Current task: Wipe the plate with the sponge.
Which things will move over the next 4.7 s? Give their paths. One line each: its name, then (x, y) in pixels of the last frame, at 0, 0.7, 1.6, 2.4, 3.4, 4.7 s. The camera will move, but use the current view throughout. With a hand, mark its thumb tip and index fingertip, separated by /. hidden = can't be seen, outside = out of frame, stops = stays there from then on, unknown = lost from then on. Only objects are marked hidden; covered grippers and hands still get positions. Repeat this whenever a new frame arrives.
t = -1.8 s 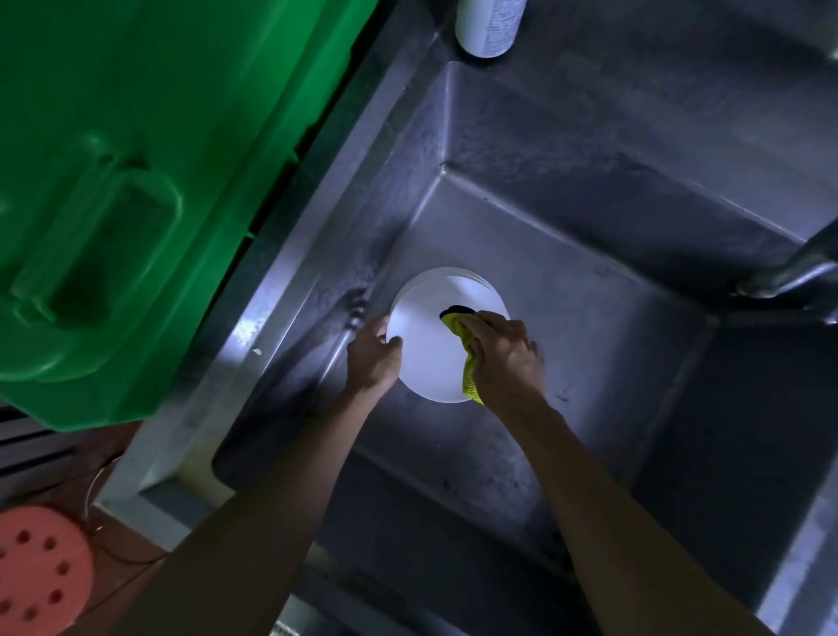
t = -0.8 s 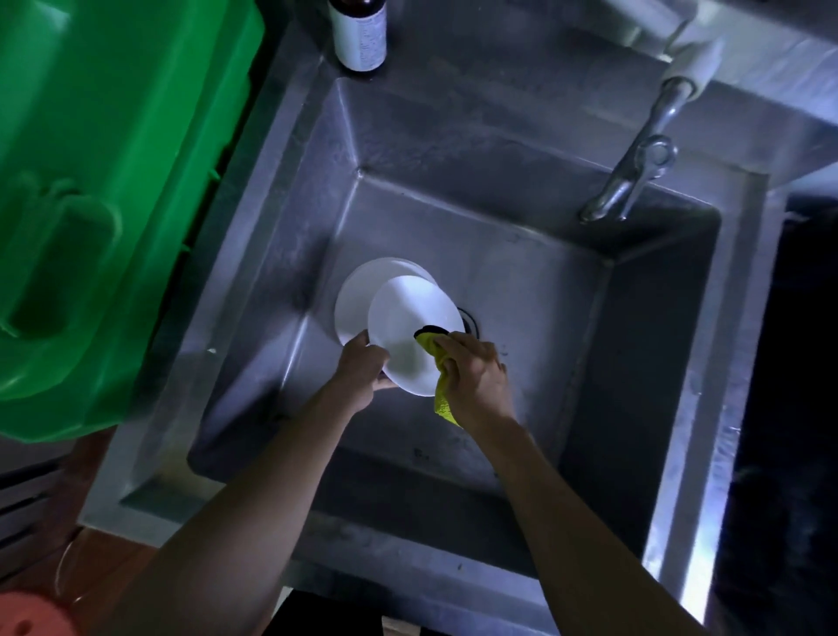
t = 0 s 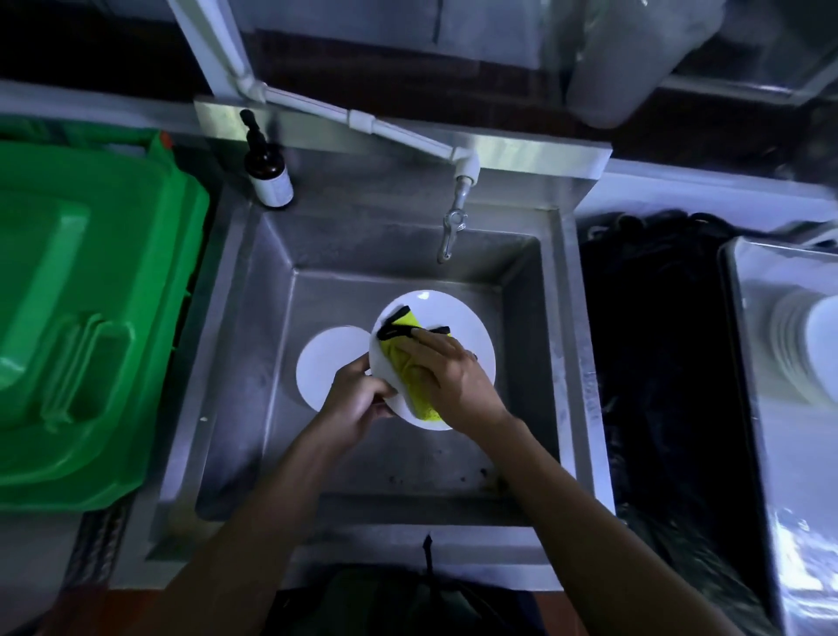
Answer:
yellow cleaning cloth with black trim: (407, 357) (450, 343) (517, 338) (479, 360) (456, 350) (473, 328)
white round plate: (433, 359) (491, 375) (501, 365) (468, 349) (494, 393) (461, 385)
left hand: (391, 396)/(405, 361) (446, 417)/(452, 385) (477, 424)/(472, 383) (442, 409)/(434, 364) (457, 444)/(450, 399) (434, 450)/(425, 399)
right hand: (416, 368)/(402, 346) (459, 380)/(437, 337) (518, 369)/(511, 329) (482, 401)/(469, 360) (469, 384)/(437, 346) (474, 355)/(461, 313)

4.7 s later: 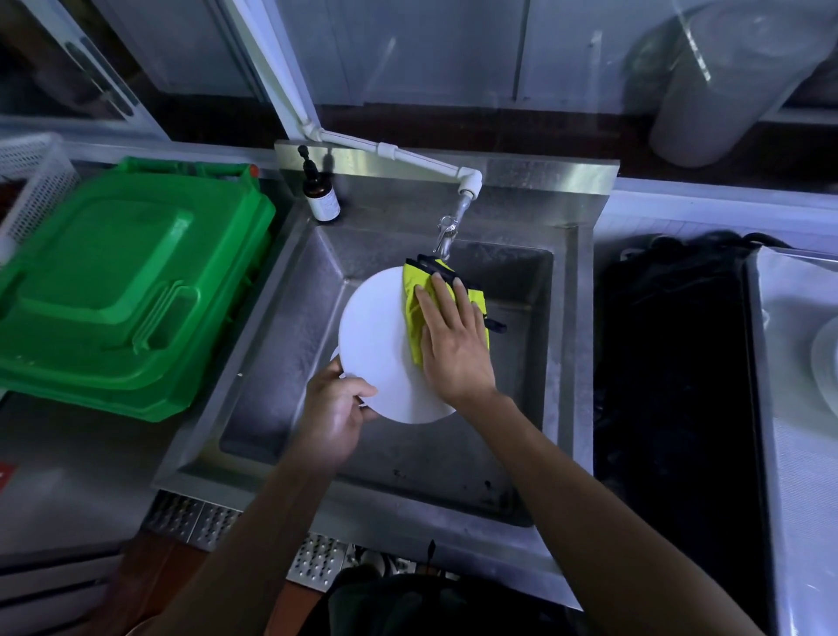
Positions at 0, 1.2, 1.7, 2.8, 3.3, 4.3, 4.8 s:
yellow cleaning cloth with black trim: (432, 304) (444, 334) (454, 333) (463, 314) (448, 336) (406, 355) (397, 341)
white round plate: (407, 345) (400, 323) (404, 353) (418, 333) (412, 336) (390, 338) (391, 327)
left hand: (372, 392)/(377, 355) (369, 374)/(375, 343) (355, 386)/(365, 369) (364, 362)/(368, 355) (387, 330)/(406, 335) (385, 352)/(385, 333) (374, 337)/(388, 329)
right hand: (430, 327)/(423, 291) (441, 346)/(469, 313) (454, 325)/(465, 293) (485, 333)/(473, 298) (472, 348)/(460, 317) (417, 357)/(406, 327) (395, 364)/(397, 335)

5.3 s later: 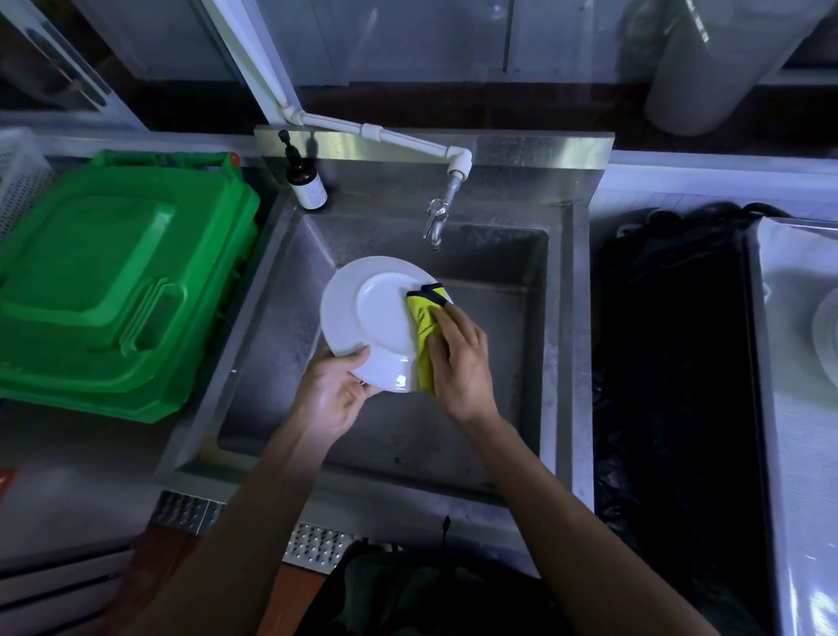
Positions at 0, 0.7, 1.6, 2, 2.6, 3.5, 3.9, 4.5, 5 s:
yellow cleaning cloth with black trim: (426, 328) (430, 298) (392, 314) (431, 307) (414, 311) (367, 306) (386, 296) (350, 286) (375, 305)
white round plate: (385, 324) (415, 352) (425, 357) (415, 354) (393, 313) (336, 292) (333, 297) (338, 333) (378, 321)
left hand: (374, 351)/(374, 326) (393, 383)/(405, 355) (402, 381)/(411, 357) (397, 378)/(403, 350) (387, 337)/(390, 315) (315, 311)/(328, 295) (302, 321)/(325, 304) (312, 349)/(331, 336) (358, 340)/(371, 324)
right hand: (436, 337)/(435, 312) (445, 296)/(436, 268) (409, 323)/(392, 297) (440, 303)/(435, 276) (415, 328)/(418, 304) (373, 323)/(375, 298) (393, 302)/(399, 270) (359, 293)/(361, 262) (379, 312)/(387, 289)

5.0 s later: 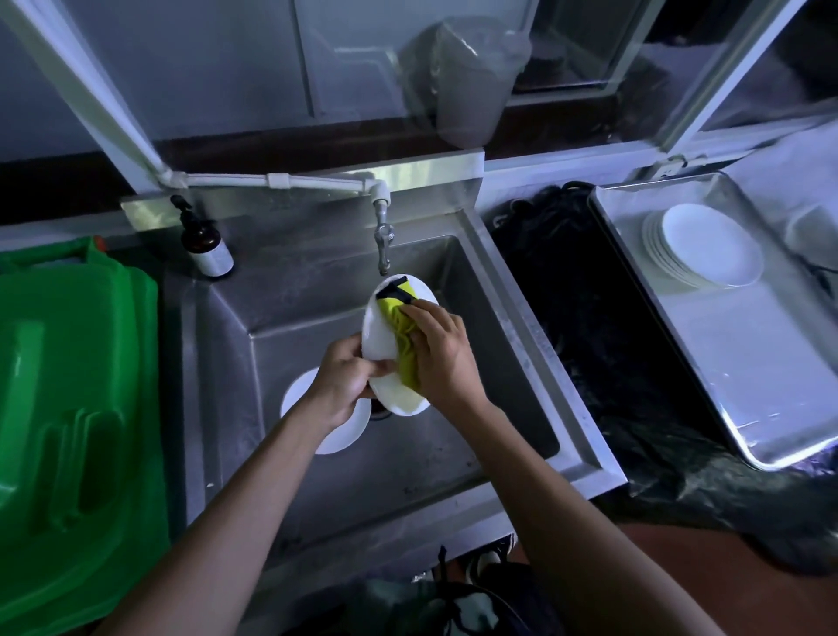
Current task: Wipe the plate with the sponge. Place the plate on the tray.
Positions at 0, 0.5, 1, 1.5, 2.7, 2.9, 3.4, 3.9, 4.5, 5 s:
yellow cleaning cloth with black trim: (402, 328) (533, 329) (681, 284) (759, 293) (744, 327) (745, 330) (726, 305) (507, 315) (356, 387) (334, 390)
white round plate: (401, 345) (471, 300) (628, 224) (723, 228) (710, 246) stops
left hand: (391, 369)/(398, 349) (465, 319)/(459, 321) (618, 243)/(645, 228) (705, 238)/(745, 234) (689, 284)/(728, 259) (685, 285)/(721, 261) (639, 301)/(645, 286) (436, 342)/(444, 325) (298, 422)/(302, 415) (296, 433)/(291, 424)
right hand: (414, 331)/(403, 310) (550, 319)/(532, 297) (701, 279)/(682, 257) (773, 291)/(757, 269) (757, 329)/(743, 307) (760, 333)/(745, 310) (741, 306)/(722, 285) (519, 308)/(499, 292) (366, 376)/(343, 375) (342, 383)/(320, 385)

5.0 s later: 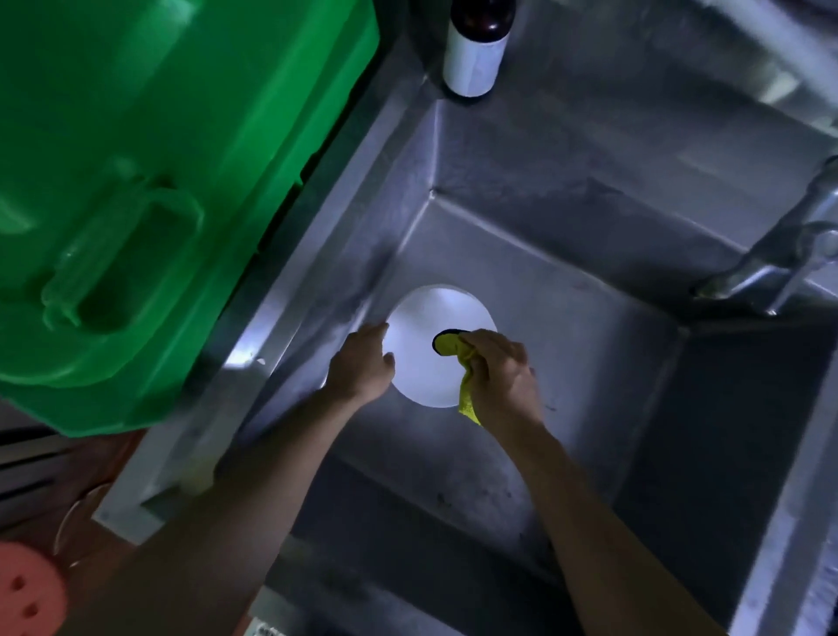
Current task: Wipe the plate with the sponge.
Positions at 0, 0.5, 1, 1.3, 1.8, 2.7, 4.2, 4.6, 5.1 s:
yellow cleaning cloth with black trim: (462, 366) (458, 359) (467, 377) (478, 405) (493, 444) (558, 453) (535, 489) (593, 481) (644, 408)
white round plate: (439, 345) (438, 344) (442, 357) (449, 370) (493, 428) (627, 543) (581, 461) (546, 467) (551, 494)
left hand: (388, 354)/(391, 337) (398, 354)/(394, 335) (399, 364)/(397, 354) (415, 391)/(414, 361) (447, 452)/(465, 406) (469, 573)/(529, 508) (447, 521)/(496, 480) (424, 516)/(472, 450) (422, 540)/(475, 463)
right hand: (479, 367)/(452, 343) (471, 356)/(449, 335) (486, 374)/(464, 352) (496, 401)/(469, 375) (510, 443)/(487, 404) (518, 536)/(532, 424) (490, 563)/(522, 440) (568, 528)/(600, 450) (644, 448)/(692, 359)

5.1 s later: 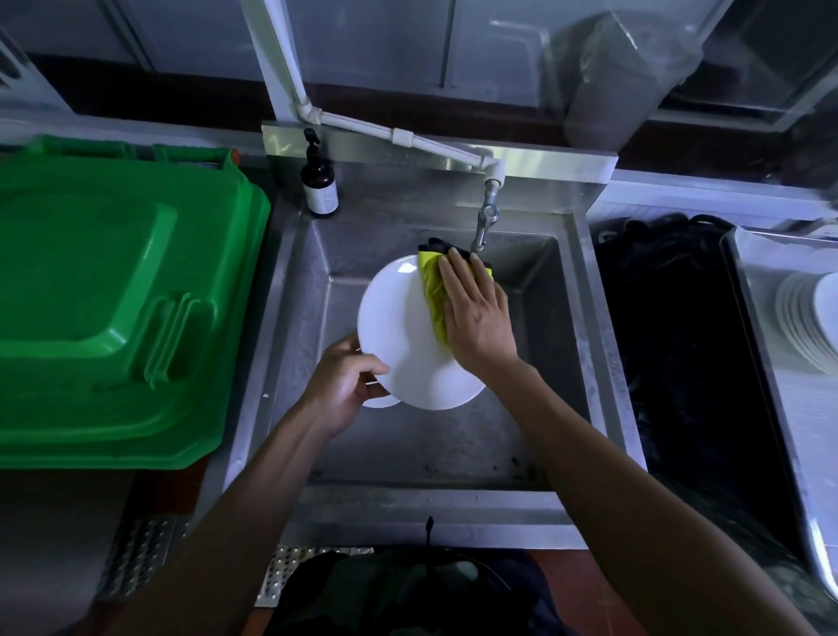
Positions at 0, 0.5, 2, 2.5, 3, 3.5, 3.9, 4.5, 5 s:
yellow cleaning cloth with black trim: (443, 286) (383, 303) (444, 309) (411, 329) (467, 322) (468, 332) (471, 316) (452, 307) (464, 311)
white round plate: (426, 332) (429, 335) (411, 315) (412, 308) (411, 321) (409, 326) (409, 326) (414, 339) (415, 329)
left hand: (384, 372)/(395, 343) (386, 369)/(398, 342) (378, 364)/(384, 333) (376, 362)/(385, 325) (376, 365)/(383, 339) (360, 359)/(369, 341) (360, 340)/(370, 324) (381, 327)/(420, 325) (350, 327)/(394, 358)
right hand: (449, 299)/(447, 261) (386, 334)/(376, 291) (441, 332)/(442, 296) (406, 352)/(409, 317) (468, 333)/(489, 302) (471, 317)/(474, 296) (473, 306)/(476, 287) (461, 309)/(458, 292) (482, 325)/(477, 298)

